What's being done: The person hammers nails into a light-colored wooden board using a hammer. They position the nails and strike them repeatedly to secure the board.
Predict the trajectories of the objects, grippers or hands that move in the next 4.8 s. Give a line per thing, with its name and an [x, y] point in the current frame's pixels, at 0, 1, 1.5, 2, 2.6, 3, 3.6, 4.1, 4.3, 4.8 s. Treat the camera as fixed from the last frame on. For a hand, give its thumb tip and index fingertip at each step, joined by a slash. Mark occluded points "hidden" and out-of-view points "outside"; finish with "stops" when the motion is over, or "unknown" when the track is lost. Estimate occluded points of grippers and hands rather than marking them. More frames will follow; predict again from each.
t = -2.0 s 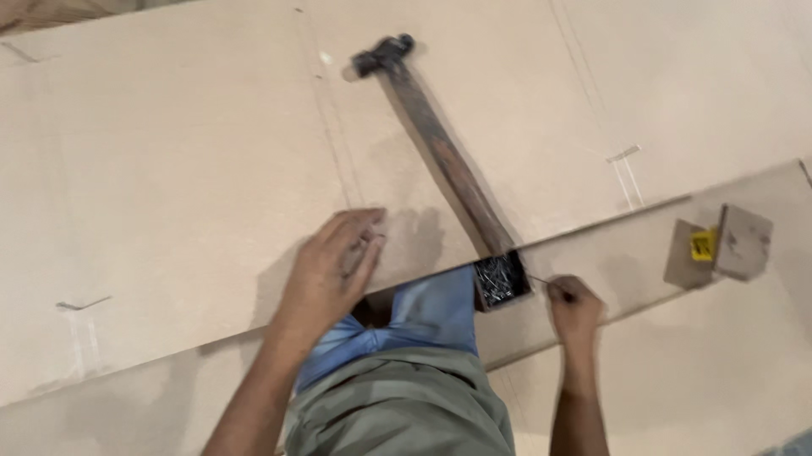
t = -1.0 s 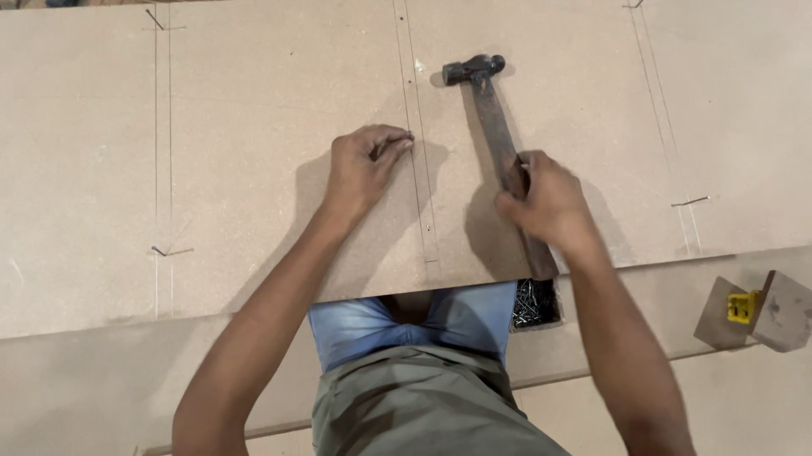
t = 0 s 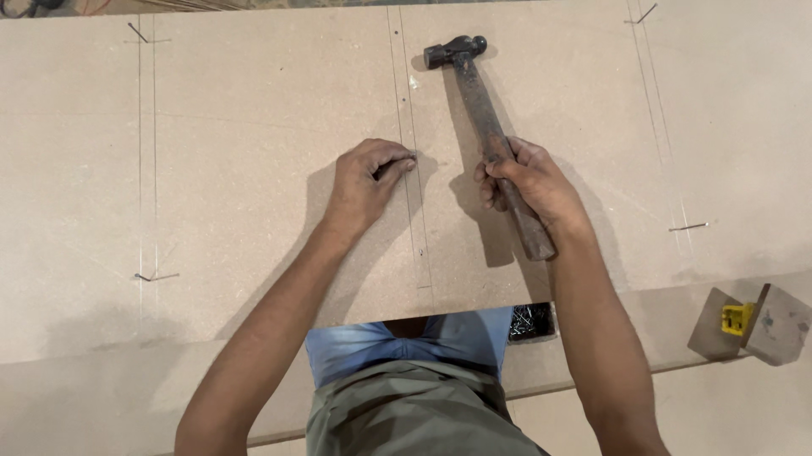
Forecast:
ball-peen hammer with wooden handle: [490, 133] [490, 134] [486, 136] [499, 131] [500, 162] [529, 142] [500, 176] [548, 161] [486, 197] [499, 188]
right hand: [489, 166]/[484, 152] [488, 165]/[484, 154] [486, 153]/[484, 154] [494, 162]/[492, 162] [541, 233]/[555, 217] [550, 223]/[569, 207] [544, 237]/[561, 214] [559, 240]/[583, 214] [537, 248]/[555, 226] [553, 249]/[568, 225]

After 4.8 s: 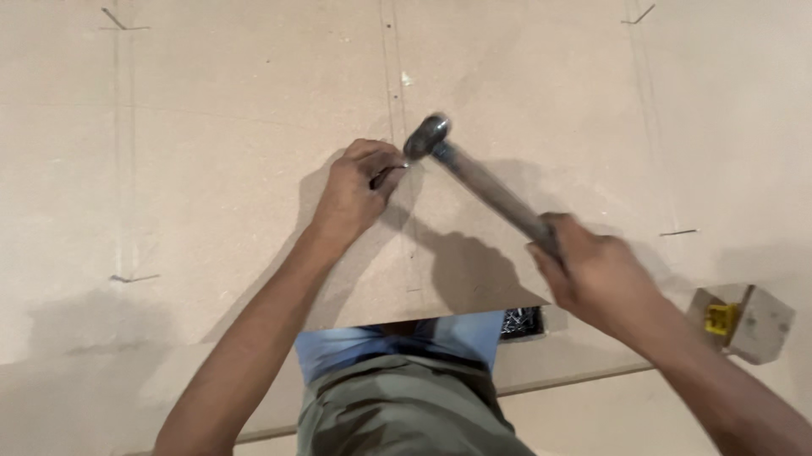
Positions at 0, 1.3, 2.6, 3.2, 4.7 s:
ball-peen hammer with wooden handle: [488, 190] [554, 158] [484, 201] [461, 249] [480, 252]
left hand: [401, 173]/[403, 162] [381, 262]/[383, 236] [386, 291]/[391, 255] [389, 304]/[393, 273] [366, 338]/[385, 315]
right hand: [542, 252]/[558, 228] [551, 248]/[565, 238] [504, 334]/[532, 289] [481, 332]/[500, 278] [497, 364]/[527, 334]

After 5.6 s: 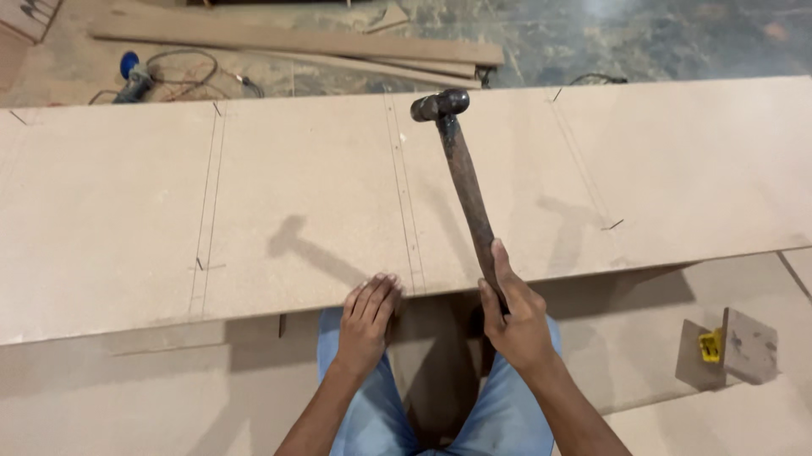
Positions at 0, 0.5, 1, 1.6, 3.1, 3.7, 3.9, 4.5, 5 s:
ball-peen hammer with wooden handle: [467, 193] [461, 200] [457, 199] [445, 214] [468, 219] [454, 242] stops
left hand: [387, 308]/[398, 283] [388, 304]/[398, 284] [386, 301]/[397, 282] [384, 303]/[397, 282] [420, 275]/[412, 242] [398, 182]/[395, 154] [409, 185]/[391, 142] [408, 156]/[383, 125] [379, 155]/[353, 122]
right hand: [479, 285]/[492, 243] [472, 287]/[482, 245] [469, 283]/[480, 238] [460, 288]/[466, 245] [460, 257]/[469, 220] [469, 159]/[463, 149] [455, 130]/[455, 128] [450, 112]/[452, 117] [442, 109]/[437, 110]

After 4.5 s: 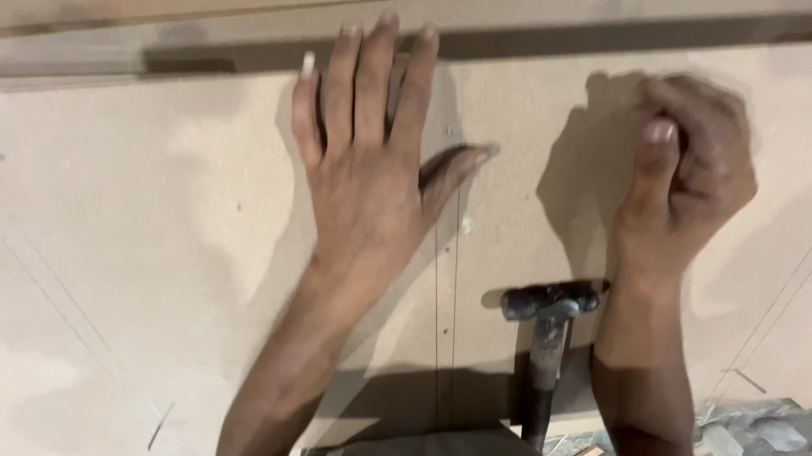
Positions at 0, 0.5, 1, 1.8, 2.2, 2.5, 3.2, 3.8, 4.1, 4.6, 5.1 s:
ball-peen hammer with wooden handle: [543, 374] [543, 374] [543, 374] [543, 374] [543, 374] [543, 374] [522, 268] [494, 292] [521, 297] [543, 280] [543, 248]
long steel nail: hidden hidden hidden hidden [544, 452] [392, 441] [399, 414] [403, 404] [405, 413] [403, 408] [396, 333]
left hand: [486, 171]/[434, 54] [419, 193]/[346, 94] [418, 417]/[423, 396] outside/[416, 439] outside [365, 454]/[361, 440] [380, 415]/[375, 410] [383, 409]/[376, 400] [385, 416]/[378, 407] [380, 413]/[374, 405] [375, 342]/[367, 330]
right hand: [665, 127]/[655, 101] [647, 110]/[631, 104] [627, 389]/[606, 384] [519, 298]/[525, 290] [556, 453]/[566, 455] [408, 437]/[406, 436] [525, 445]/[540, 386] outside outside outside [532, 453]/[543, 438]

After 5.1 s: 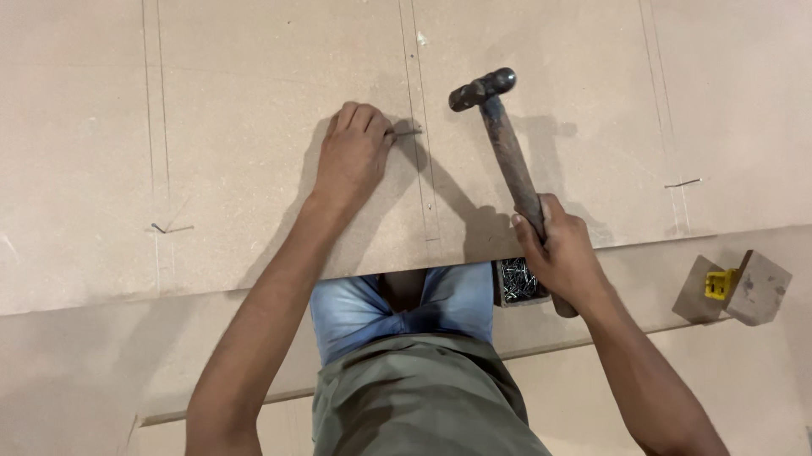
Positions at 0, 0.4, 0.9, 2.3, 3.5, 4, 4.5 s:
ball-peen hammer with wooden handle: [515, 175] [495, 169] [595, 128] [471, 92] [556, 46] [478, 30] outside
long steel nail: [405, 132] [405, 130] [405, 130] [398, 60] [394, 46] outside outside
left hand: [391, 140]/[386, 132] [390, 137]/[384, 127] [391, 134]/[386, 127] [386, 67]/[381, 57] [379, 50]/[373, 45] [377, 0]/outside outside
right hand: [517, 222]/[524, 213] [509, 217]/[520, 208] [546, 193]/[562, 180] [493, 134]/[503, 128] [538, 75]/[548, 86] [486, 62]/[501, 61] [499, 25]/[514, 24]

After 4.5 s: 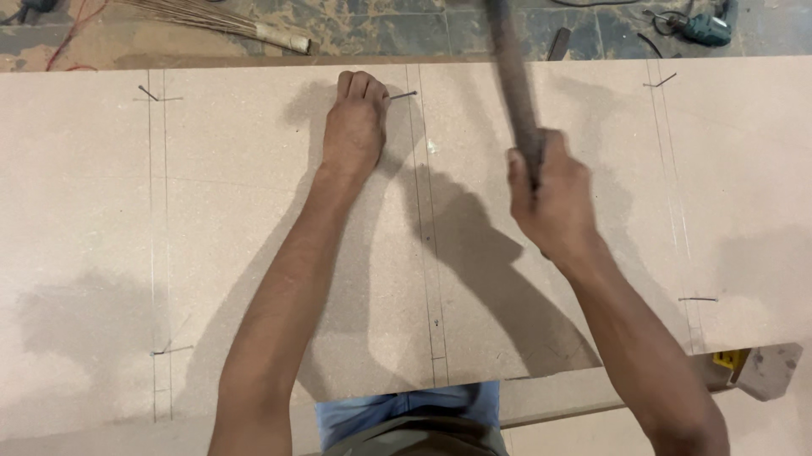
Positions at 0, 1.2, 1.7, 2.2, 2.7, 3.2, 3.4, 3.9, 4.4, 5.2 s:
ball-peen hammer with wooden handle: [520, 108] [533, 312] [550, 355] [551, 325] [548, 296] [553, 308] [553, 308] [553, 308] [553, 308] outside
long steel nail: [402, 95] [417, 322] [420, 322] [420, 321] [419, 300] [510, 411] hidden hidden hidden hidden
steel nail: hidden hidden hidden hidden hidden hidden hidden [658, 436] [554, 430] hidden
left hand: [387, 100]/[382, 96] [399, 323]/[396, 308] [403, 324]/[400, 311] [403, 325]/[400, 311] [411, 319]/[406, 313] [510, 441]/[510, 428] [506, 438]/[508, 424] [502, 451]/[507, 435] [540, 430]/[541, 420] unknown
right hand: [514, 155]/[529, 153] [538, 380]/[544, 375] [553, 432]/[574, 415] [547, 396]/[569, 387] [546, 352]/[575, 337] [522, 409]/[521, 399] [534, 364]/[535, 357] [656, 428]/[672, 424] [565, 418]/[586, 389] outside

